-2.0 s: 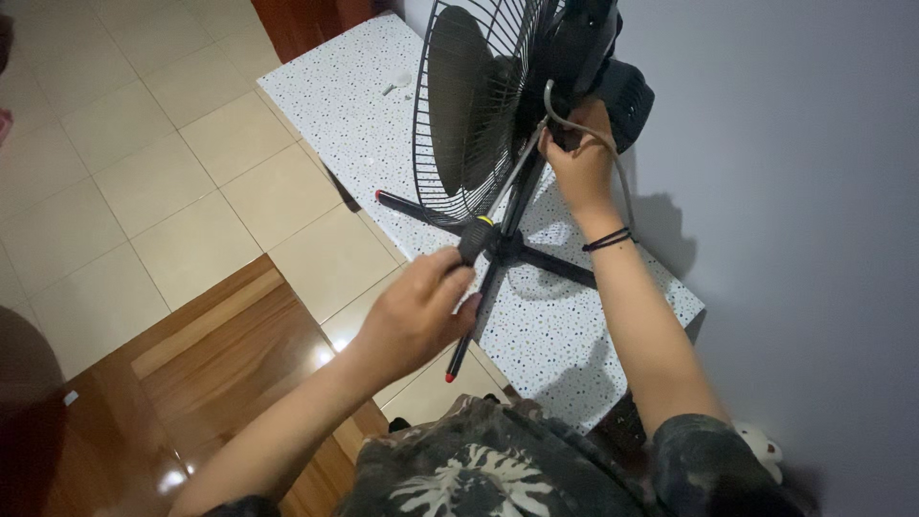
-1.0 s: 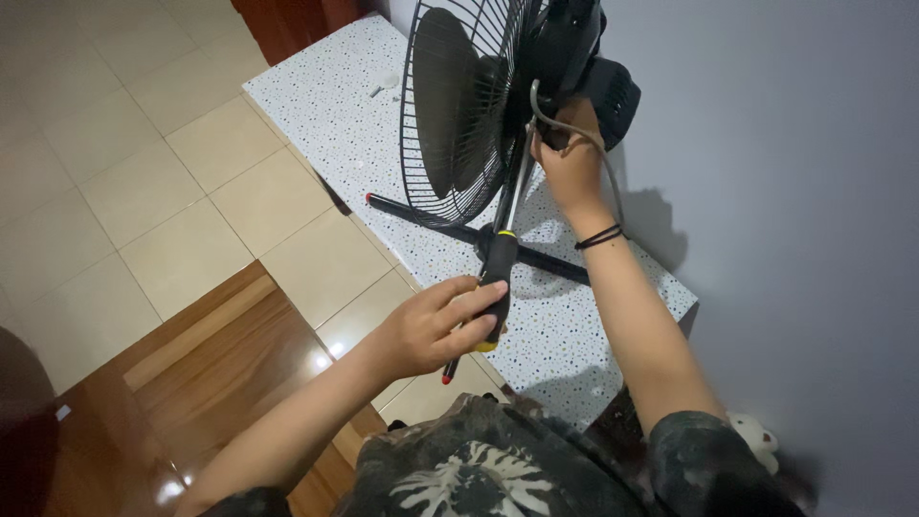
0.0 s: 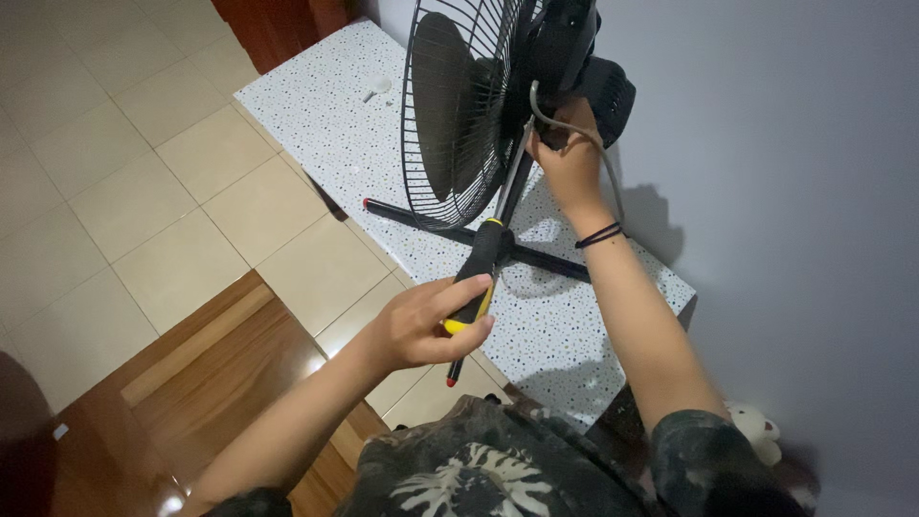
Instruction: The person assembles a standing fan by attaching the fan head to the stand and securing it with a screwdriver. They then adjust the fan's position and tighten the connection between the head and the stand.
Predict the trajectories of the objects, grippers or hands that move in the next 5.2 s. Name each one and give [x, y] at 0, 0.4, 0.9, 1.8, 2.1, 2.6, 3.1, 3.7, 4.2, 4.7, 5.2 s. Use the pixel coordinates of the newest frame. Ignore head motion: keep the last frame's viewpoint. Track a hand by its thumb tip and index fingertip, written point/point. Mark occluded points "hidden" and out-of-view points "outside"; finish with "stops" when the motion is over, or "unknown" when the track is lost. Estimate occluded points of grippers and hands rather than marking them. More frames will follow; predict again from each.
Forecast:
black and yellow screwdriver: [491, 231] [495, 228] [493, 226] [494, 230] [497, 227] [496, 226] [493, 231] [494, 235] [484, 227] [487, 239] [442, 209]
left hand: [482, 321]/[488, 324] [483, 317]/[471, 307] [482, 322]/[494, 315] [489, 321]/[501, 322] [484, 320]/[484, 308] [484, 325]/[472, 303] [493, 331]/[482, 319] [476, 324]/[475, 302] [475, 311]/[471, 314] [482, 313]/[478, 302] [423, 260]/[391, 240]

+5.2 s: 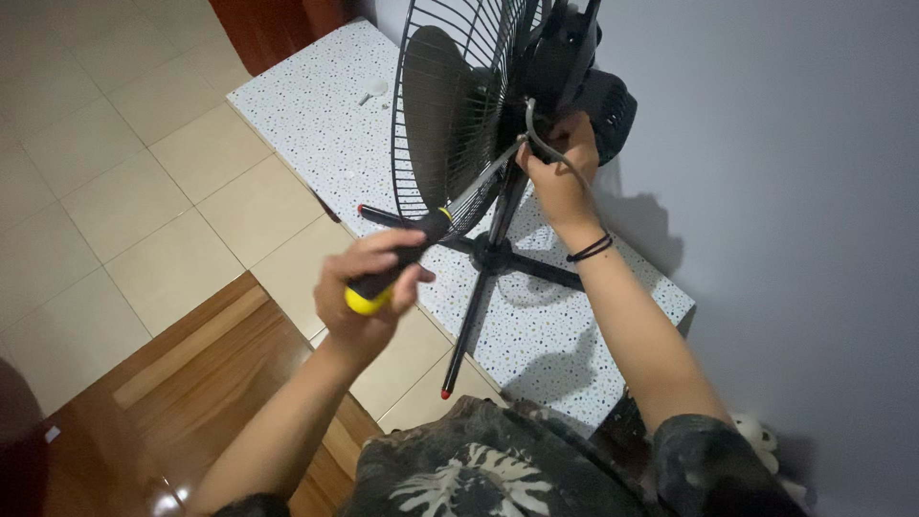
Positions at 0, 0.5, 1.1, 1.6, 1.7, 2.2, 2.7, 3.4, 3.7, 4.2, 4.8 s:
black and yellow screwdriver: [437, 221] [443, 227] [448, 232] [447, 233] [448, 232] [421, 244] [418, 260] [323, 317] [270, 354] [233, 420] [238, 463]
small metal bolt: hidden hidden hidden hidden hidden hidden [538, 186] [464, 271] [404, 287] [325, 308] [268, 346]
left hand: [418, 272]/[385, 253] [436, 282]/[397, 272] [443, 283]/[406, 278] [442, 284]/[405, 277] [441, 285]/[405, 281] [407, 297]/[368, 281] [384, 285]/[356, 270] [245, 329]/[242, 322] [195, 380]/[193, 372] [208, 465]/[190, 459] [245, 505]/[237, 482]
right hand: [524, 138]/[549, 128] [519, 136]/[546, 124] [518, 137]/[544, 130] [523, 143]/[521, 130] [525, 145]/[522, 136] [552, 139]/[556, 134] [526, 193]/[537, 195] [474, 267]/[458, 269] [411, 281]/[399, 285] [326, 305]/[318, 313] [263, 349]/[255, 357]

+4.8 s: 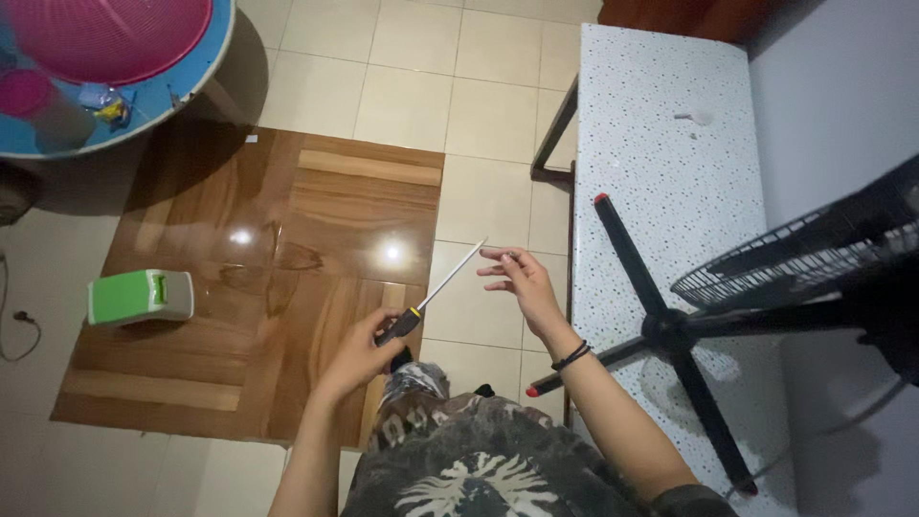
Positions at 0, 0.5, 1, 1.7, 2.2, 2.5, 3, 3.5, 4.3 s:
black and yellow screwdriver: [418, 310] [380, 254] [395, 181] [516, 124] [577, 105] [588, 103] [605, 137] [612, 148] [604, 150]
small metal bolt: [508, 257] [476, 230] [497, 186] [602, 156] [636, 159] [632, 166] [615, 196] [631, 190] hidden
left hand: [401, 342]/[405, 320] [359, 241]/[362, 243] [384, 135]/[388, 128] [543, 34]/[546, 34] [613, 0]/[619, 3] outside [640, 54]/[647, 51] [649, 80]/[656, 76] [651, 84]/[655, 76]
right hand: [505, 256]/[491, 255] [449, 205]/[449, 213] [482, 129]/[473, 126] [617, 62]/[620, 61] [665, 48]/[668, 53] [671, 53]/[671, 59] [657, 98]/[655, 109] [677, 113]/[677, 119] [694, 91]/[719, 96]

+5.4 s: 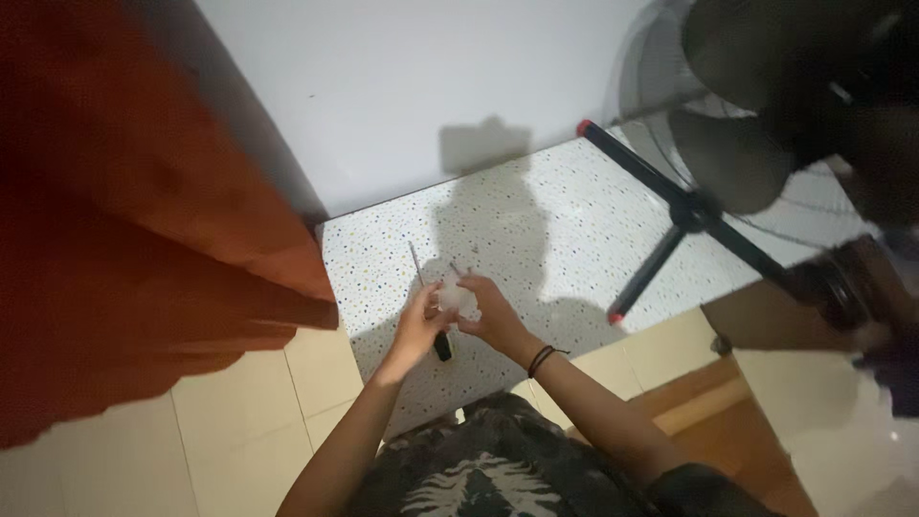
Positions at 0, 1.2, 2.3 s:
round white plastic cap: [454, 299] [690, 437] [791, 331]
left hand: [451, 310]/[442, 285] [688, 453]/[702, 426] [814, 351]/[818, 329]
right hand: [458, 321]/[461, 282] [717, 468]/[721, 453] [816, 357]/[819, 345]

